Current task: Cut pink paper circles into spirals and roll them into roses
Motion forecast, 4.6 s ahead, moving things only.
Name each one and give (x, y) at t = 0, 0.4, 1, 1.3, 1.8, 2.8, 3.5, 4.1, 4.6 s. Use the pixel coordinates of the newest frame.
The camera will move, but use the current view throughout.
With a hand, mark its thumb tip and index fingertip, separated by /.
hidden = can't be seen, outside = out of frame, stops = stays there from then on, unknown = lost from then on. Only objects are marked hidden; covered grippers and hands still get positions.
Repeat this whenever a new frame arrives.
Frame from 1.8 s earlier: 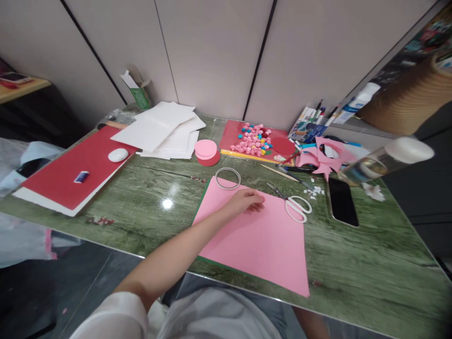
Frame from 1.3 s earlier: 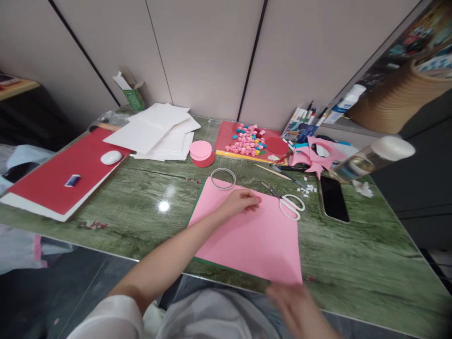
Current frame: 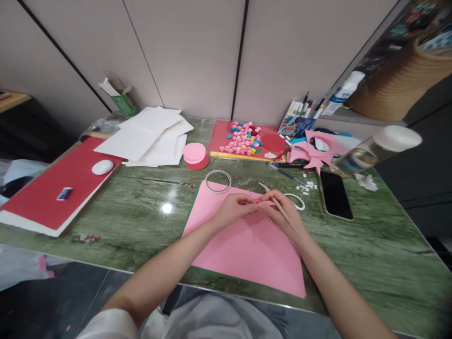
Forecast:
thin wooden stick: (282, 211) (276, 215) (305, 232) (293, 234) (293, 235) (292, 235) (292, 235) (289, 233) (285, 231)
left hand: (261, 207)/(260, 208) (260, 205)/(258, 206) (257, 195)/(257, 197) (260, 199)/(258, 198) (260, 201)/(259, 199) (260, 201)/(258, 199) (260, 201)/(259, 200) (258, 201)/(258, 199) (256, 200)/(256, 198)
right hand: (262, 204)/(263, 202) (261, 203)/(261, 202) (286, 211)/(277, 205) (275, 217)/(272, 216) (274, 216)/(269, 216) (274, 216)/(270, 214) (272, 216)/(270, 215) (268, 214)/(268, 212) (265, 215)/(266, 213)

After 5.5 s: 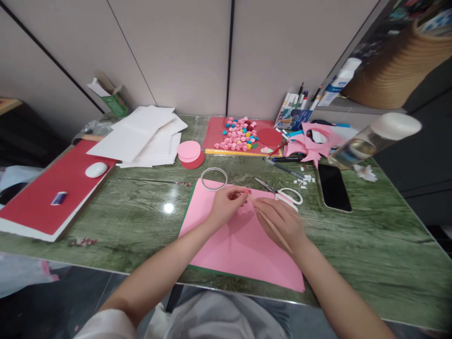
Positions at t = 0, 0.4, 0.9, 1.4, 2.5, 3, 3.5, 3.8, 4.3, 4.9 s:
left hand: (248, 195)/(250, 193) (250, 197)/(251, 195) (252, 199)/(253, 195) (249, 197)/(252, 195) (251, 197)/(253, 196) (251, 199)/(254, 197) (253, 202)/(257, 199) (251, 199)/(255, 194) stops
right hand: (260, 212)/(253, 203) (260, 211)/(258, 208) (261, 211)/(262, 212) (260, 213)/(253, 202) (259, 212)/(257, 208) (257, 212)/(260, 216) (255, 214)/(267, 223) (258, 210)/(265, 216) (260, 211)/(258, 209) (258, 211)/(262, 215)

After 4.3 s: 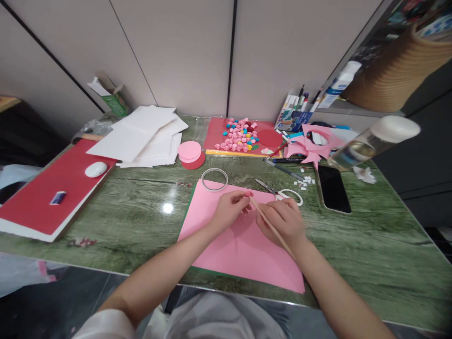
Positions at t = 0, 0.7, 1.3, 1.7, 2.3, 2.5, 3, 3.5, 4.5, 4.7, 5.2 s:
small pink paper rose: (249, 196) (249, 197) (251, 200) (249, 198) (257, 203) stops
thin wooden stick: (271, 227) (271, 226) (274, 230) (274, 226) (284, 210) (285, 211) (287, 212) (288, 209) (281, 212) stops
left hand: (250, 198)/(254, 197) (248, 199)/(253, 196) (251, 201)/(256, 201) (251, 200)/(255, 201) (260, 209)/(262, 214) (259, 209)/(262, 210) (259, 210)/(261, 210) (255, 201)/(255, 209) (257, 202)/(253, 208) (256, 204)/(250, 209) (258, 202)/(257, 204)
right hand: (261, 212)/(259, 211) (259, 212)/(263, 216) (257, 213)/(267, 219) (258, 212)/(255, 209) (261, 206)/(260, 202) (260, 208)/(260, 204) (259, 209)/(261, 204) (261, 205)/(264, 199) (258, 207)/(261, 205) stops

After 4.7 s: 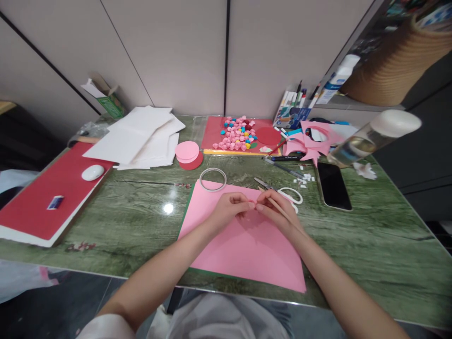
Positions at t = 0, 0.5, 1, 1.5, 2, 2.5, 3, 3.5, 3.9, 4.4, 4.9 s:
small pink paper rose: (254, 204) (256, 202) (257, 205) (257, 202) (254, 200) (247, 194) (245, 193) (243, 192) (242, 193) (254, 203) (253, 200)
left hand: (255, 204)/(249, 209) (256, 202)/(256, 204) (261, 211)/(260, 207) (257, 203)/(258, 206) (254, 199)/(255, 202) (249, 194)/(249, 193) (247, 193)/(248, 194) (245, 191)/(245, 195) (245, 194)/(242, 198) (258, 206)/(254, 208) (254, 199)/(252, 202)

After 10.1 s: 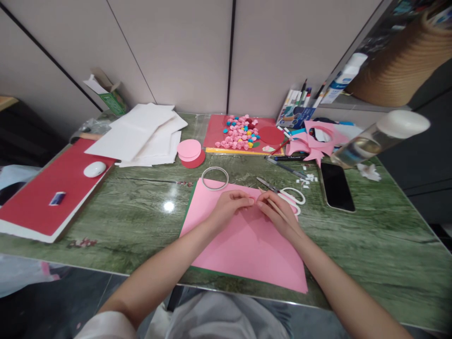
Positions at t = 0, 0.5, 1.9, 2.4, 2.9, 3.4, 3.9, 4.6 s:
small pink paper rose: (254, 200) (255, 199) (254, 198) (252, 196) (249, 194) (244, 191) (250, 198) (247, 196)
left hand: (254, 200)/(251, 202) (255, 200)/(250, 198) (254, 196)/(253, 198) (254, 195)/(251, 194) (252, 194)/(251, 192) (249, 192)/(246, 184) (252, 194)/(247, 192) (250, 195)/(245, 190)

